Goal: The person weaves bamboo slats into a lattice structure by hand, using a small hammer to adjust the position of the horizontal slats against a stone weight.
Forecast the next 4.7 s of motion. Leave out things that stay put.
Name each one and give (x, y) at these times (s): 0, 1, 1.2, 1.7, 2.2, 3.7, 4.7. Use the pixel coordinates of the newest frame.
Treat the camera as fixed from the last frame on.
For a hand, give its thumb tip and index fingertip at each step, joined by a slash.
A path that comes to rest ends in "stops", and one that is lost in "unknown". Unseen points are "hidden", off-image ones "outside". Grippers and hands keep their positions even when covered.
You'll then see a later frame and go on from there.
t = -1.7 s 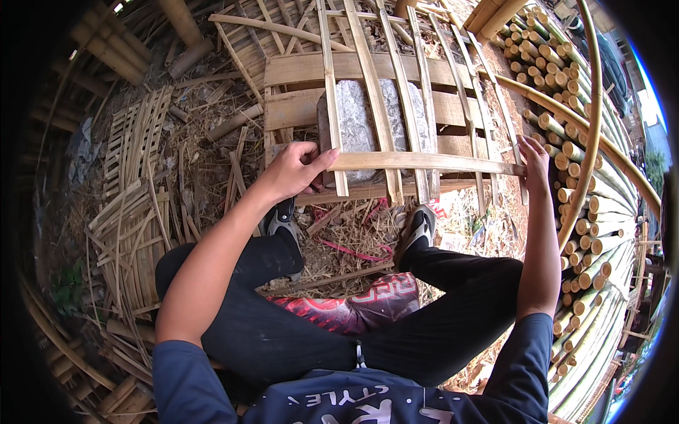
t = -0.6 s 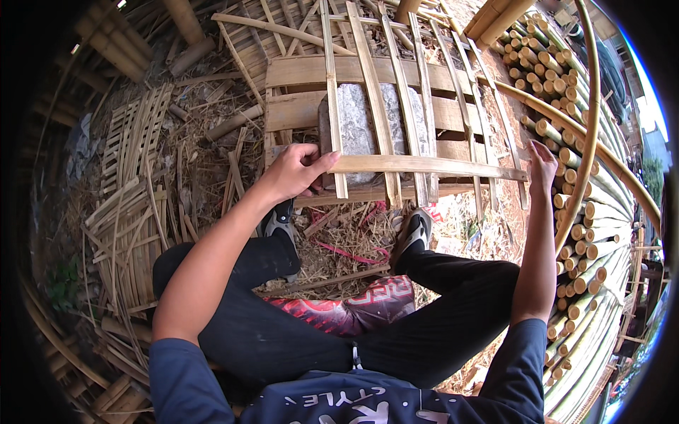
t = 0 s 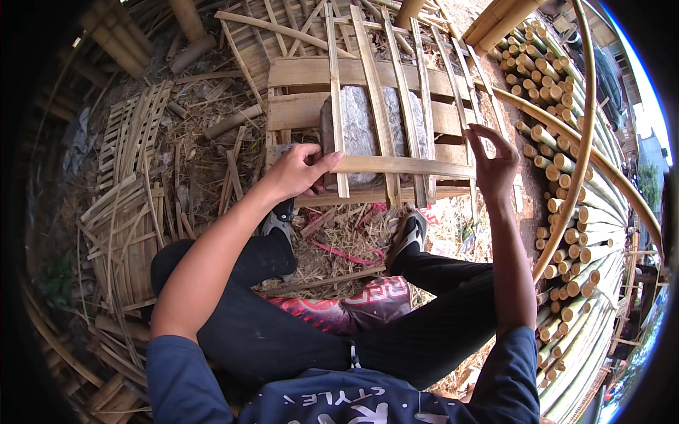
small black claw hammer: hidden (288, 151) (288, 151) (288, 151) (288, 151) (294, 173) (270, 162)
left hand: (342, 155)/(323, 172) (345, 154)/(325, 172) (345, 155)/(326, 172) (344, 154)/(325, 173) (344, 153)/(326, 172) (302, 204)/(278, 184) (276, 187)/(269, 184)
right hand: (469, 134)/(470, 126) (359, 160)/(355, 156) (359, 161)/(356, 159) (355, 164)/(354, 159) (354, 165)/(353, 161) (345, 162)/(352, 158) (342, 164)/(344, 159)

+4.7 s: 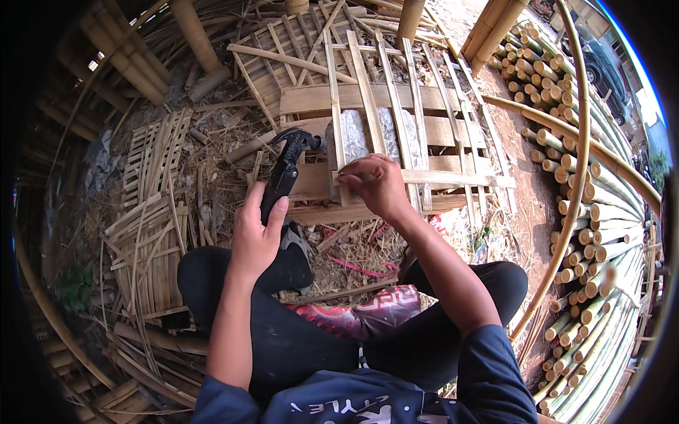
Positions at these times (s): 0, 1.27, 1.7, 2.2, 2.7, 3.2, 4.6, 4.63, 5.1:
small black claw hammer: (281, 176) (313, 195) (316, 196) (318, 195) (308, 193) (320, 199) (314, 201) (316, 203) (327, 202)
left hand: (287, 197)/(281, 196) (307, 217)/(297, 204) (309, 217)/(300, 203) (311, 217)/(299, 200) (305, 219)/(294, 202) (317, 222)/(303, 206) (311, 226)/(297, 212) (310, 227)/(298, 213) (321, 229)/(308, 209)
right hand: (345, 179)/(347, 174) (350, 180)/(356, 149) stops

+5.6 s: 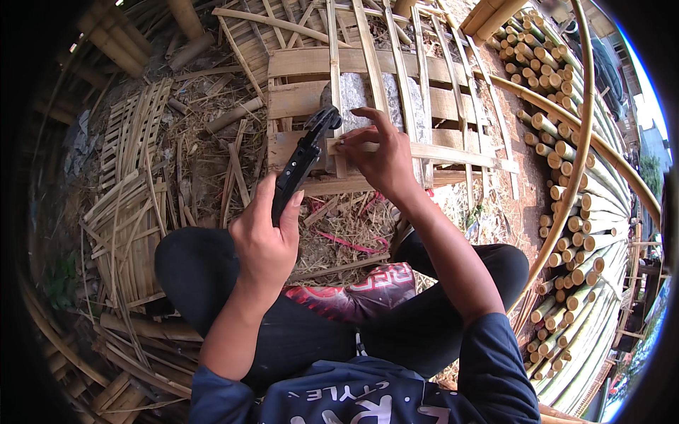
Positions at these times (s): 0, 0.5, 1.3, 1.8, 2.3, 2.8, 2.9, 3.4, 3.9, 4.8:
small black claw hammer: (300, 161) (292, 161) (261, 166) (281, 170) (295, 163) hidden hidden hidden hidden (301, 257)
left hand: (299, 193)/(280, 173) (287, 189)/(274, 174) (259, 175)/(270, 182) (278, 176)/(286, 184) (299, 171)/(296, 181) (346, 188)/(338, 184) (352, 189)/(347, 181) (346, 171)/(356, 178) (343, 171)/(353, 181) (327, 143)/(335, 163)

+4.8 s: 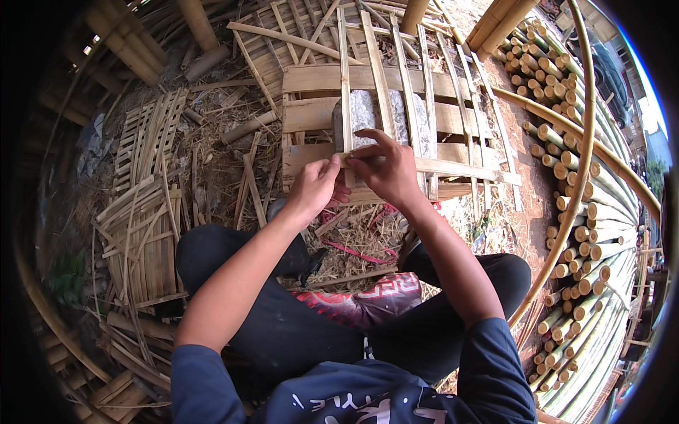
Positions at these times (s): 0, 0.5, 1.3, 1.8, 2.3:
right hand: (354, 162)/(358, 135) (356, 162)/(360, 136) (371, 143)/(377, 122) (373, 147)/(377, 130) (387, 181)/(387, 158)

